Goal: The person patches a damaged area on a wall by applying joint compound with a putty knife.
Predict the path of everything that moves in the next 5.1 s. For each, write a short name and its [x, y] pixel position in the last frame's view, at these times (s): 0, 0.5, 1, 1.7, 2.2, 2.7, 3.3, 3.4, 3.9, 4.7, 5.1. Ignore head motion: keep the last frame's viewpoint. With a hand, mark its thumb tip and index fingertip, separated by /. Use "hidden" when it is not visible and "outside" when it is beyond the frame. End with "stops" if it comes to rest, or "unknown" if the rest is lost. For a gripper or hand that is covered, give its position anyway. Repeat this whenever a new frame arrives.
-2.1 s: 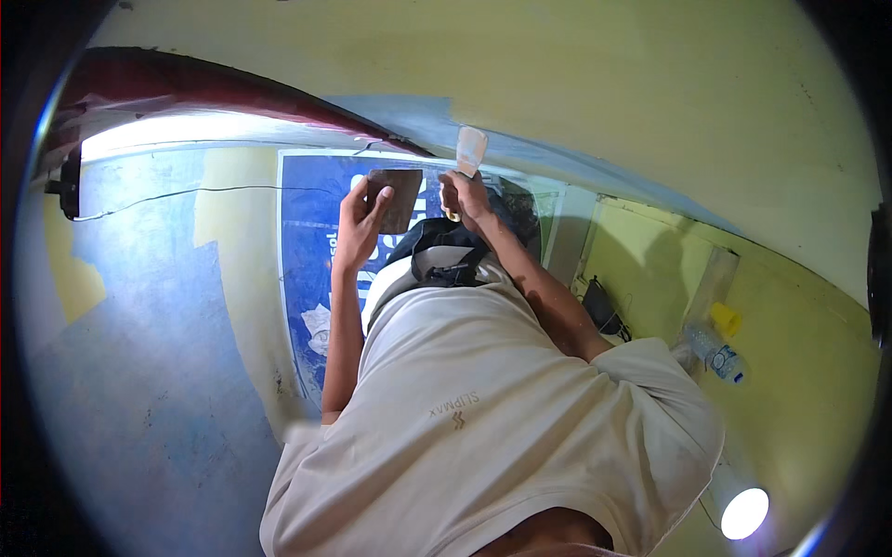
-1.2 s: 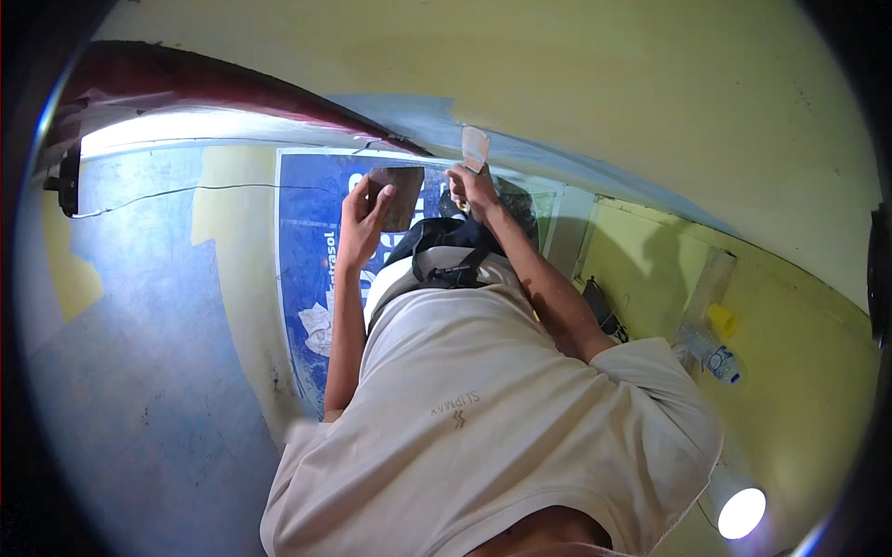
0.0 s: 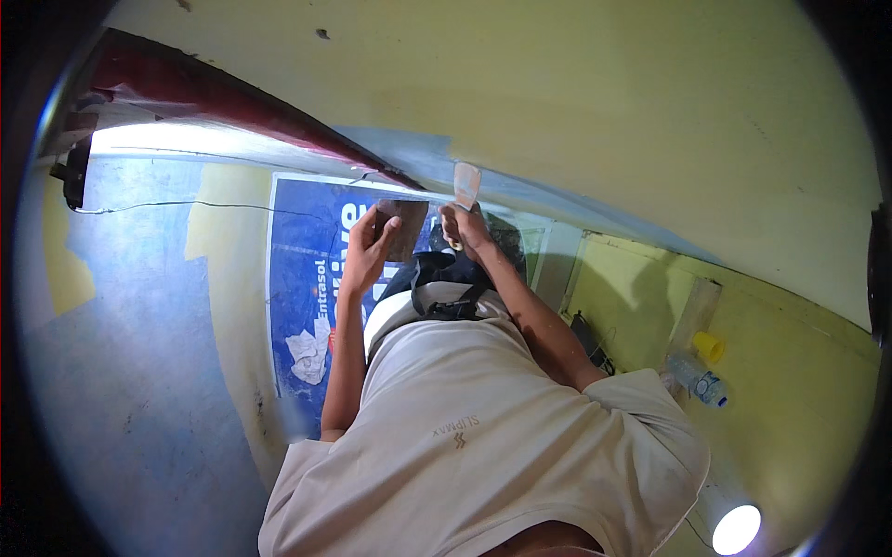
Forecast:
metal putty knife with yellow handle: [464, 196] [490, 208] [491, 211] [462, 199] [469, 197] [467, 200] [470, 199] [467, 199] [466, 199] [468, 195] [460, 193]
brown piece of sandpaper: [403, 228] [415, 208] [399, 199] [380, 235] stops
left hand: [397, 219]/[399, 213] [404, 195]/[413, 191] [386, 189]/[397, 184] [365, 228]/[377, 222] [364, 227]/[375, 223] [362, 228]/[367, 232] [357, 230]/[369, 230] stops
right hand: [441, 209]/[447, 218] [479, 225]/[488, 235] [486, 226]/[495, 234] [461, 216]/[456, 217] [466, 208]/[456, 221] [464, 206]/[455, 223] [464, 208]/[453, 227] [464, 207]/[454, 225] stops

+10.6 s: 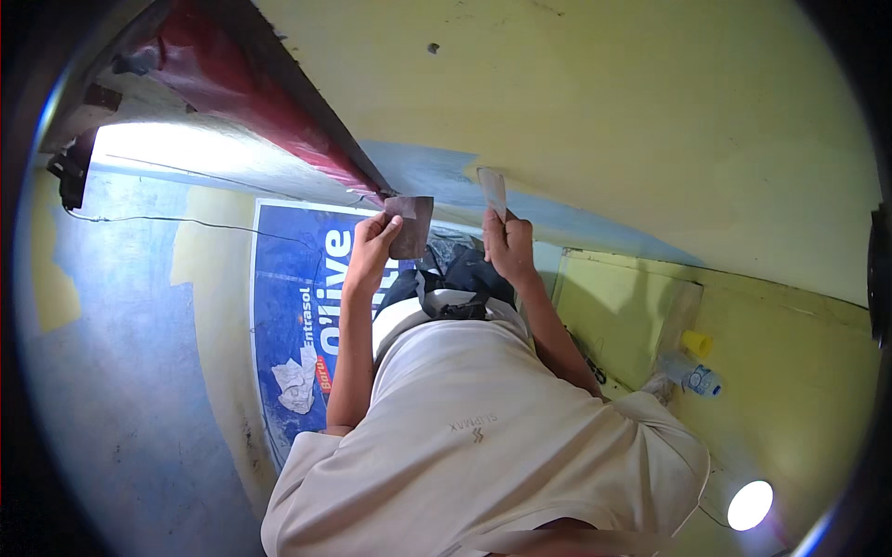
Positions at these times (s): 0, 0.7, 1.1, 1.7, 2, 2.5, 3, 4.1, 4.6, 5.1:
metal putty knife with yellow handle: [496, 201] [493, 195] [472, 215] [504, 227] [494, 217] [412, 204] [414, 184] [423, 183] [427, 183] [412, 184]
brown piece of sandpaper: [408, 226] [414, 222] [450, 247] [459, 222] [452, 212] [534, 204] [525, 214] stops
left hand: [400, 217]/[408, 218] [405, 212]/[415, 212] [444, 251]/[447, 247] [457, 268]/[451, 259] [490, 277]/[489, 264] [409, 231]/[404, 229] [404, 204]/[389, 205] [413, 208]/[399, 208] [420, 205]/[401, 209] [409, 206]/[395, 213]
right hand: [488, 213]/[486, 229] [487, 210]/[488, 234] [468, 229]/[468, 241] [482, 235]/[475, 247] [474, 232]/[467, 233] [564, 217]/[528, 222] [544, 221]/[521, 234] [538, 214]/[521, 222] [532, 214]/[520, 223] [529, 217]/[516, 226]

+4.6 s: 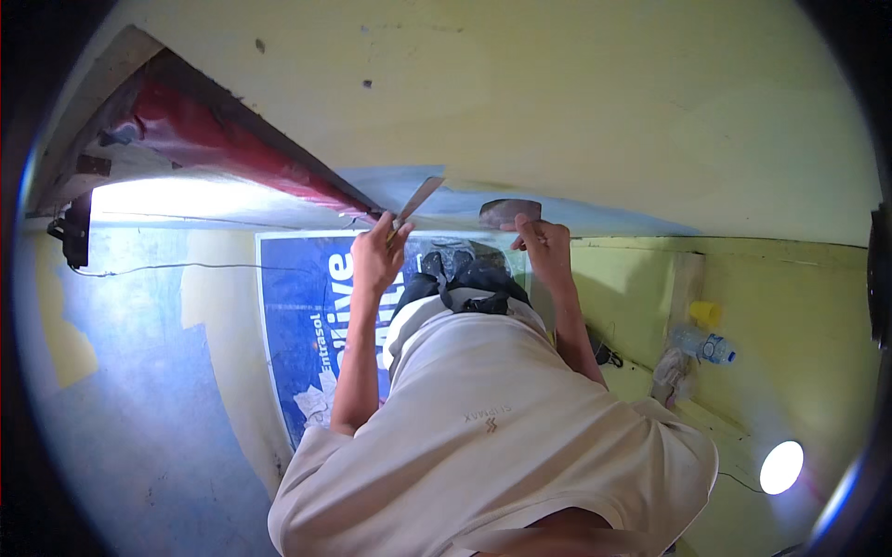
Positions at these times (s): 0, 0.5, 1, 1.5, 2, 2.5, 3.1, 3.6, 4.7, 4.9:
brown piece of sandpaper: [510, 214] [506, 218] [509, 219] [503, 228] [505, 233] [505, 229] [502, 225] [502, 224] [499, 232] [498, 231]
right hand: [516, 218]/[507, 227] [514, 221]/[503, 231] [509, 231]/[502, 225] [506, 240]/[504, 220] stops

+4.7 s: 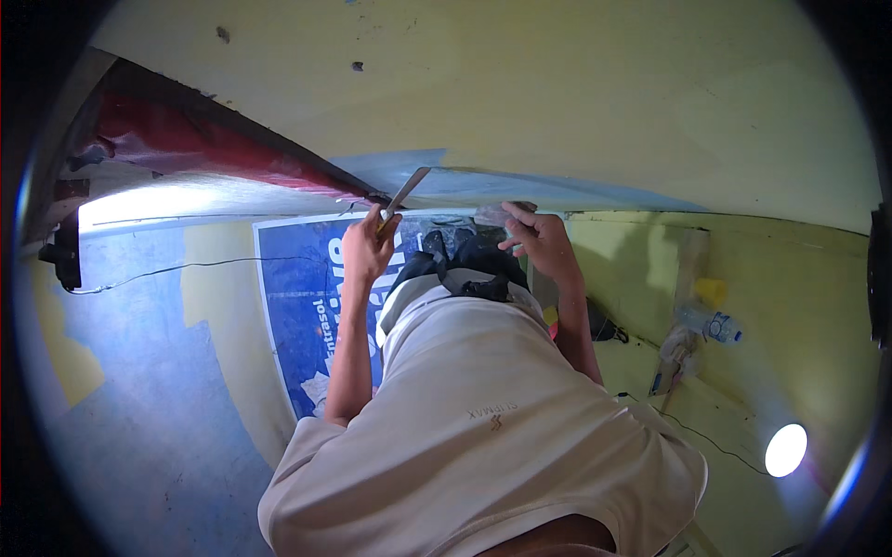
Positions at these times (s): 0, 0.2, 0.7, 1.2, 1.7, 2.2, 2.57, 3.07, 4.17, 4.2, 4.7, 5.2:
metal putty knife with yellow handle: [401, 194] [416, 193] [427, 189] [416, 192] [410, 193] [407, 193] [421, 190] [418, 190] [394, 198] [394, 194] [403, 190] [409, 186]

